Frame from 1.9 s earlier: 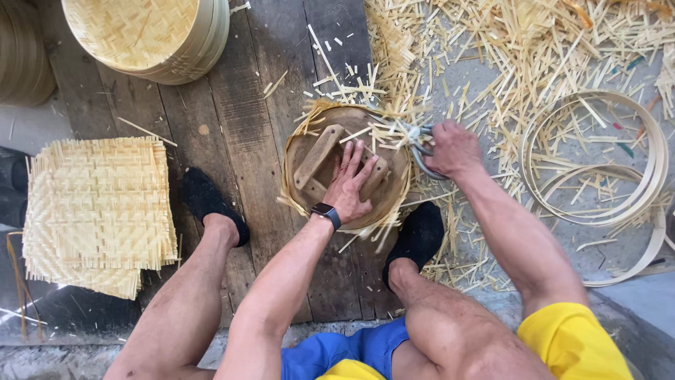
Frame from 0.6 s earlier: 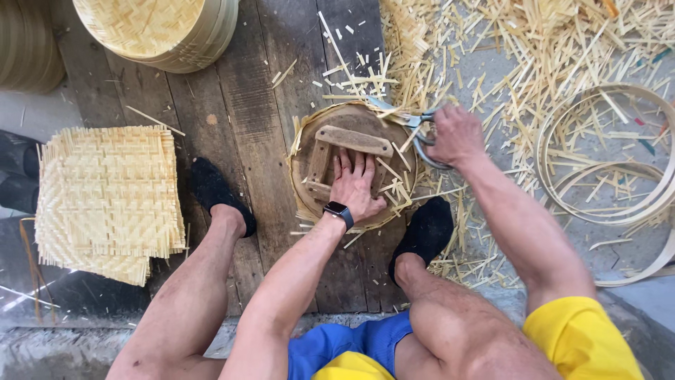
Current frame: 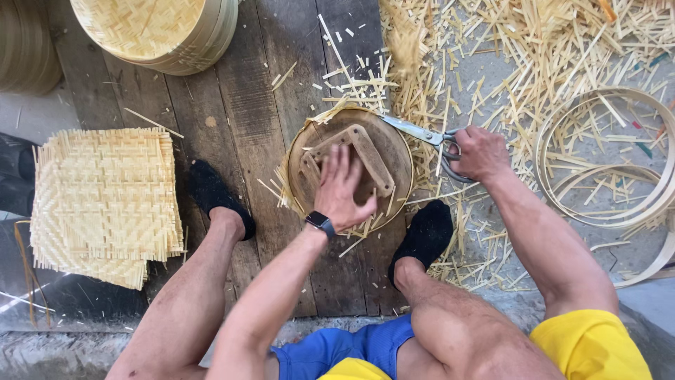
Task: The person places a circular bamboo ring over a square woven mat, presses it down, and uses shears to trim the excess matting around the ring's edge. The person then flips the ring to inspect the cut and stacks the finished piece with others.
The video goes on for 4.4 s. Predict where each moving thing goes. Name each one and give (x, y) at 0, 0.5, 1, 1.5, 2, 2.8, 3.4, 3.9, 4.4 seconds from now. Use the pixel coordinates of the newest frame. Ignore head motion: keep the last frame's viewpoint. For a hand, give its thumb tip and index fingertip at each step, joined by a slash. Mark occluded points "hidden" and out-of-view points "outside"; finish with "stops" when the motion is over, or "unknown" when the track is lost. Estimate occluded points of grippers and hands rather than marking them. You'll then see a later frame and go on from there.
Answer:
large metal shears: (436, 138) (433, 139) (426, 130) (411, 130) (402, 124) (422, 129) (412, 128) (486, 117) (480, 125)
left hand: (372, 197)/(359, 151) (386, 191)/(357, 142) (378, 205)/(374, 150) (391, 163)/(347, 148) (391, 183)/(358, 150) (369, 218)/(373, 171) (345, 225)/(371, 187) (355, 116)/(342, 104) (375, 116)/(364, 109)
right hand: (446, 146)/(460, 138) (443, 147)/(454, 137) (435, 143)/(452, 128) (422, 149)/(445, 128) (424, 144)/(436, 126) (432, 144)/(448, 126) (423, 141)/(441, 125) (474, 146)/(495, 135) (400, 156)/(405, 159)

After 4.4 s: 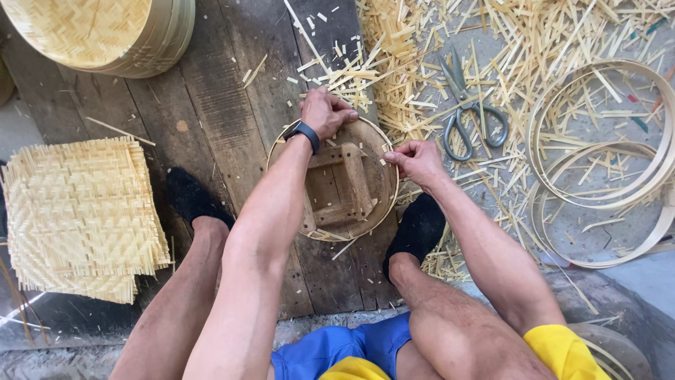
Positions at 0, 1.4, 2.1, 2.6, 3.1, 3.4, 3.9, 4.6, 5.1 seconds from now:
round wooden mold with square handle frame: (335, 179) (339, 159) (324, 161) (379, 200) (362, 195) (359, 225) (319, 204) (330, 168) (329, 173)
round woven bamboo tray: (333, 177) (336, 161) (313, 177) (276, 178) (275, 161) (308, 170) (335, 129) (34, 17) (74, 60)
left hand: (356, 114)/(345, 106) (309, 204)/(309, 208) (290, 201)/(287, 200) (267, 190)/(259, 164) (190, 130)/(209, 157) (257, 129)/(243, 122) (347, 204)/(356, 184) (137, 57)/(141, 37) (171, 147)/(108, 130)
right hand: (386, 154)/(392, 156) (400, 178)/(404, 171) (356, 180)/(367, 151) (459, 178)/(418, 144) (409, 179)/(381, 174) (406, 206)/(397, 201) (412, 206)/(404, 205) (412, 200)/(407, 200) (406, 192)/(403, 204)

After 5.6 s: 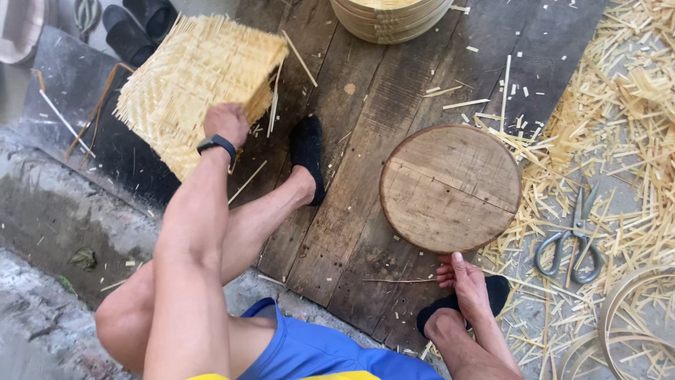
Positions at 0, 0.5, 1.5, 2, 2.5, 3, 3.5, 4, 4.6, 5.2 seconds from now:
square woven bamboo mat: (206, 82) (175, 27) (455, 183) (503, 212) (461, 174) (467, 183) stops
thin bamboo ring: (649, 332) (649, 332) (649, 332) (649, 332) (649, 332) outside (618, 215) (510, 175) (456, 171) (450, 171)
left hand: (245, 116)/(242, 114) (208, 48)/(209, 46) (385, 164)/(377, 159) (450, 252)/(451, 244) (379, 167)/(370, 150) (375, 133)/(348, 103) (534, 135)/(542, 144) (410, 109)/(412, 133) (392, 154)/(396, 136) (390, 156)/(389, 142)
right hand: (457, 254)/(438, 259) (490, 250)/(469, 251) (452, 224)/(487, 198) (438, 225)/(456, 194) (531, 227)/(557, 213) (671, 333)/(674, 338) outside (650, 210)/(651, 180) (523, 206)/(532, 197) (516, 204)/(525, 198)

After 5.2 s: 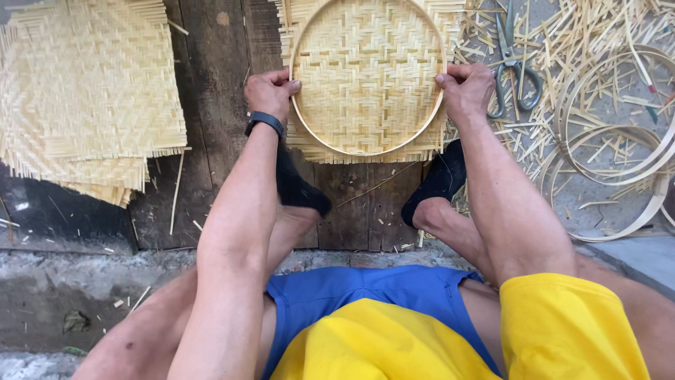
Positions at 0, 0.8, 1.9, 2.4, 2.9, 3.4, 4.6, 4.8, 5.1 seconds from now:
square woven bamboo mat: (369, 74) (369, 74) (370, 67) (382, 66) (387, 90) (348, 98) (399, 86) (401, 93) (399, 93)
thin bamboo ring: (368, 74) (368, 72) (368, 80) (377, 76) (380, 89) (344, 94) (390, 92) (389, 100) (387, 100)
left hand: (297, 84)/(289, 68) (329, 25)/outside outside outside/(335, 20) (331, 37)/(321, 16) (270, 75)/(266, 79) (373, 105)/(330, 84) (363, 113)/(338, 73) (358, 110)/(345, 73)
right hand: (440, 77)/(446, 68) (384, 113)/(404, 74) (423, 1)/(425, 27) (391, 78)/(398, 54) (349, 153)/(345, 127) (445, 97)/(454, 91) (399, 79)/(407, 35) (402, 81)/(400, 44) (425, 93)/(431, 67)

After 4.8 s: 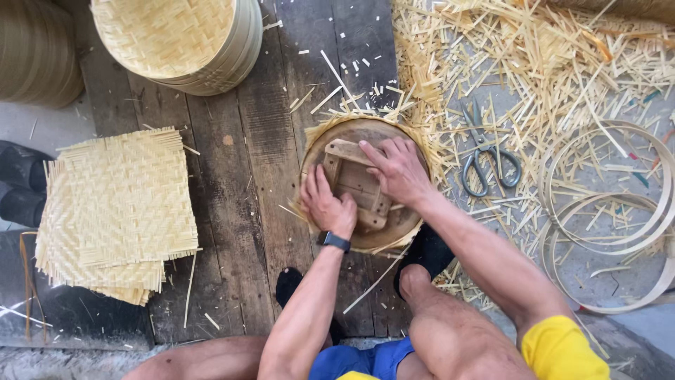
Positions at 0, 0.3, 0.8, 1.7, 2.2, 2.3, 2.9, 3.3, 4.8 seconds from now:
large metal shears: (484, 148) (484, 148) (481, 159) (429, 149) (437, 155) (439, 156) (411, 141) (420, 146) (432, 152)
round wooden mold with square handle frame: (364, 183) (363, 182) (364, 176) (358, 174) stops
square woven bamboo mat: (364, 183) (363, 182) (364, 176) (358, 174) stops
thin bamboo ring: (364, 183) (363, 182) (364, 176) (358, 174) stops
left hand: (346, 193)/(318, 165) (342, 191)/(325, 163) (400, 164)/(351, 138) (398, 182)/(364, 138) (387, 203)/(382, 149) (385, 208)/(387, 153) (398, 180)/(356, 155) (394, 198)/(365, 159) (380, 218)/(374, 171)
right hand: (373, 166)/(363, 139) (397, 172)/(397, 151) (473, 194)/(487, 178) (441, 165)/(457, 156) (446, 158)/(456, 156) (443, 163)/(458, 156) (428, 160)/(442, 143) (431, 161)/(449, 147) (442, 156)/(455, 156)

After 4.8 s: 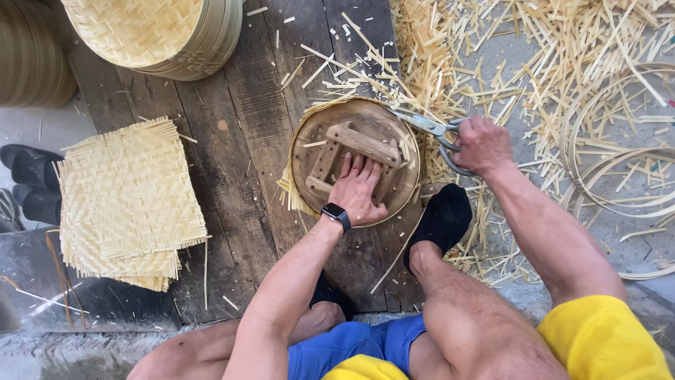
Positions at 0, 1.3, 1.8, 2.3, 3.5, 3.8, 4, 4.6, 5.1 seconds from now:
large metal shears: (440, 131) (415, 120) (434, 124) (438, 129) (427, 125) (423, 122) (423, 122) (497, 102) (497, 102)
left hand: (382, 205)/(375, 156) (387, 178)/(347, 130) (375, 202)/(369, 142) (377, 179)/(340, 141) (384, 201)/(366, 147) (376, 210)/(372, 156) (367, 214)/(371, 159) (369, 107)/(366, 100) (367, 101)/(361, 101)
right hand: (450, 135)/(464, 134) (437, 128)/(448, 116) (442, 132)/(459, 125) (452, 135)/(464, 128) (435, 134)/(454, 123) (438, 141)/(454, 120) (450, 130)/(454, 118) (414, 158)/(418, 156) (406, 156)/(411, 158)

